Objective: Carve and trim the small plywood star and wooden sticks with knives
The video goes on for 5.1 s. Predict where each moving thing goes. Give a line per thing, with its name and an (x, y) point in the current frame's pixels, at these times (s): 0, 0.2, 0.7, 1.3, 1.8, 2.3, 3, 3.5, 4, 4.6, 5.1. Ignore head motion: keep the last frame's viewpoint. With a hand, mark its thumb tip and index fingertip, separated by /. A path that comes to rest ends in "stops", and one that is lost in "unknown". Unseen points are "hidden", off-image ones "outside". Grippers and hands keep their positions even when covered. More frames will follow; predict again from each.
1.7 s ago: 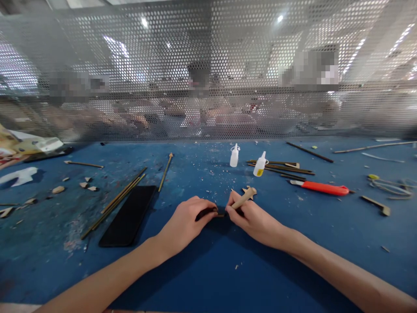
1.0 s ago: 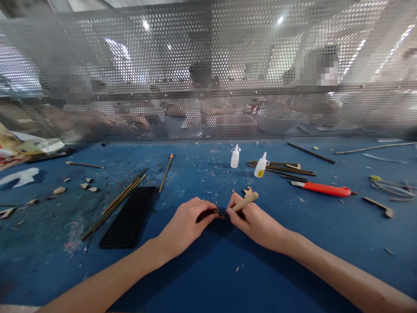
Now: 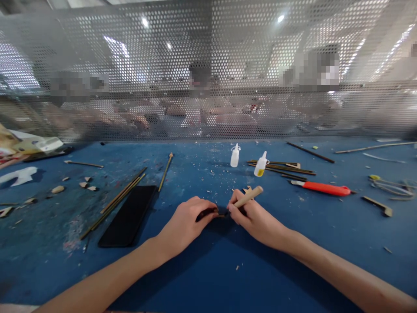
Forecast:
wooden-handled carving knife: (245, 199) (246, 197) (243, 199) (239, 197) (253, 213) (243, 204) (247, 200) (242, 200) (244, 201) (237, 202) (237, 205)
short flat wooden piece: (220, 217) (221, 216) (221, 216) (219, 216) (221, 218) (218, 204) (227, 202) (227, 205) (215, 197) (212, 197) (212, 196)
left hand: (216, 214)/(220, 211) (216, 214)/(220, 211) (216, 213)/(220, 210) (216, 214)/(219, 212) (217, 216)/(219, 214) (215, 203)/(215, 201) (224, 199)/(224, 201) (224, 200)/(224, 203) (212, 199)/(214, 196) (211, 197)/(209, 198) (212, 197)/(209, 199)
right hand: (228, 204)/(232, 212) (230, 202)/(234, 211) (228, 204)/(232, 214) (226, 204)/(230, 213) (234, 209)/(231, 210) (235, 205)/(226, 195) (238, 206)/(231, 204) (241, 206)/(234, 208) (242, 203)/(235, 189) (237, 203)/(226, 192) (236, 204)/(224, 194)

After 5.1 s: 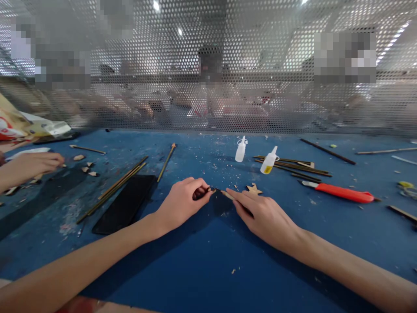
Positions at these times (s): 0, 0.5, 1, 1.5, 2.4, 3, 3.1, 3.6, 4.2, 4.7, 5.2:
wooden-handled carving knife: (239, 203) (239, 203) (237, 206) (242, 204) (240, 208) (244, 201) (245, 192) (251, 184) (244, 187) stops
short flat wooden piece: (212, 191) (212, 191) (212, 192) (215, 195) (214, 193) (217, 190) (216, 190) (221, 202) (220, 206) stops
left hand: (212, 193)/(208, 195) (212, 192)/(208, 195) (212, 193)/(208, 195) (214, 196)/(210, 199) (213, 194)/(208, 198) (214, 189)/(214, 190) (214, 190)/(213, 190) (216, 201)/(218, 198) (216, 203)/(219, 202) stops
right hand: (237, 203)/(225, 191) (237, 203)/(225, 191) (235, 207)/(222, 192) (238, 203)/(226, 191) (238, 208)/(224, 194) (241, 201)/(228, 187) (243, 197)/(232, 184) (243, 189)/(237, 178) (234, 188)/(233, 194) (235, 188)/(235, 200) (235, 188)/(235, 199)

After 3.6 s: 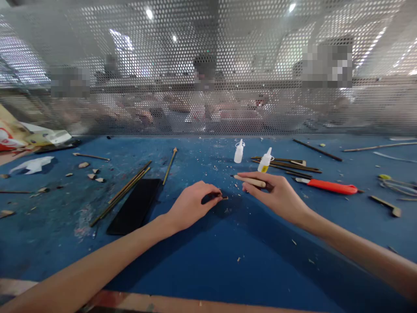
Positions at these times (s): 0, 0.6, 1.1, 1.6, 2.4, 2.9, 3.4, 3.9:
wooden-handled carving knife: (250, 181) (244, 183) (246, 185) (245, 184) (241, 185) (245, 183) (245, 184) (240, 185)
right hand: (243, 185)/(237, 176) (235, 185)/(235, 191) (236, 185)/(236, 196) (236, 185)/(236, 195) (233, 188)/(236, 197) (236, 185)/(237, 194) (234, 187)/(234, 194) (233, 188)/(235, 196)

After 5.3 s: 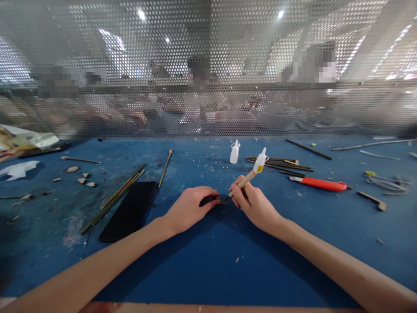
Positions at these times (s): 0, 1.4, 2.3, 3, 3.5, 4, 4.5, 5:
wooden-handled carving knife: (242, 183) (247, 203) (253, 198) (261, 206) (258, 200) (253, 199) (253, 206) (247, 207)
short flat wooden piece: (222, 203) (225, 196) (224, 193) (226, 195) (226, 192) (222, 192) (216, 185) (217, 187)
left hand: (220, 201)/(222, 199) (214, 203)/(225, 197) (212, 203)/(220, 194) (212, 208)/(222, 205) (212, 205)/(223, 202) (221, 195)/(223, 191) (216, 190)/(216, 190) (218, 192)/(215, 193)
right hand: (233, 186)/(234, 195) (229, 198)/(230, 207) (232, 194)/(233, 208) (237, 200)/(226, 198) (232, 195)/(229, 203) (230, 194)/(227, 199) (233, 196)/(235, 193) (232, 200)/(231, 195)

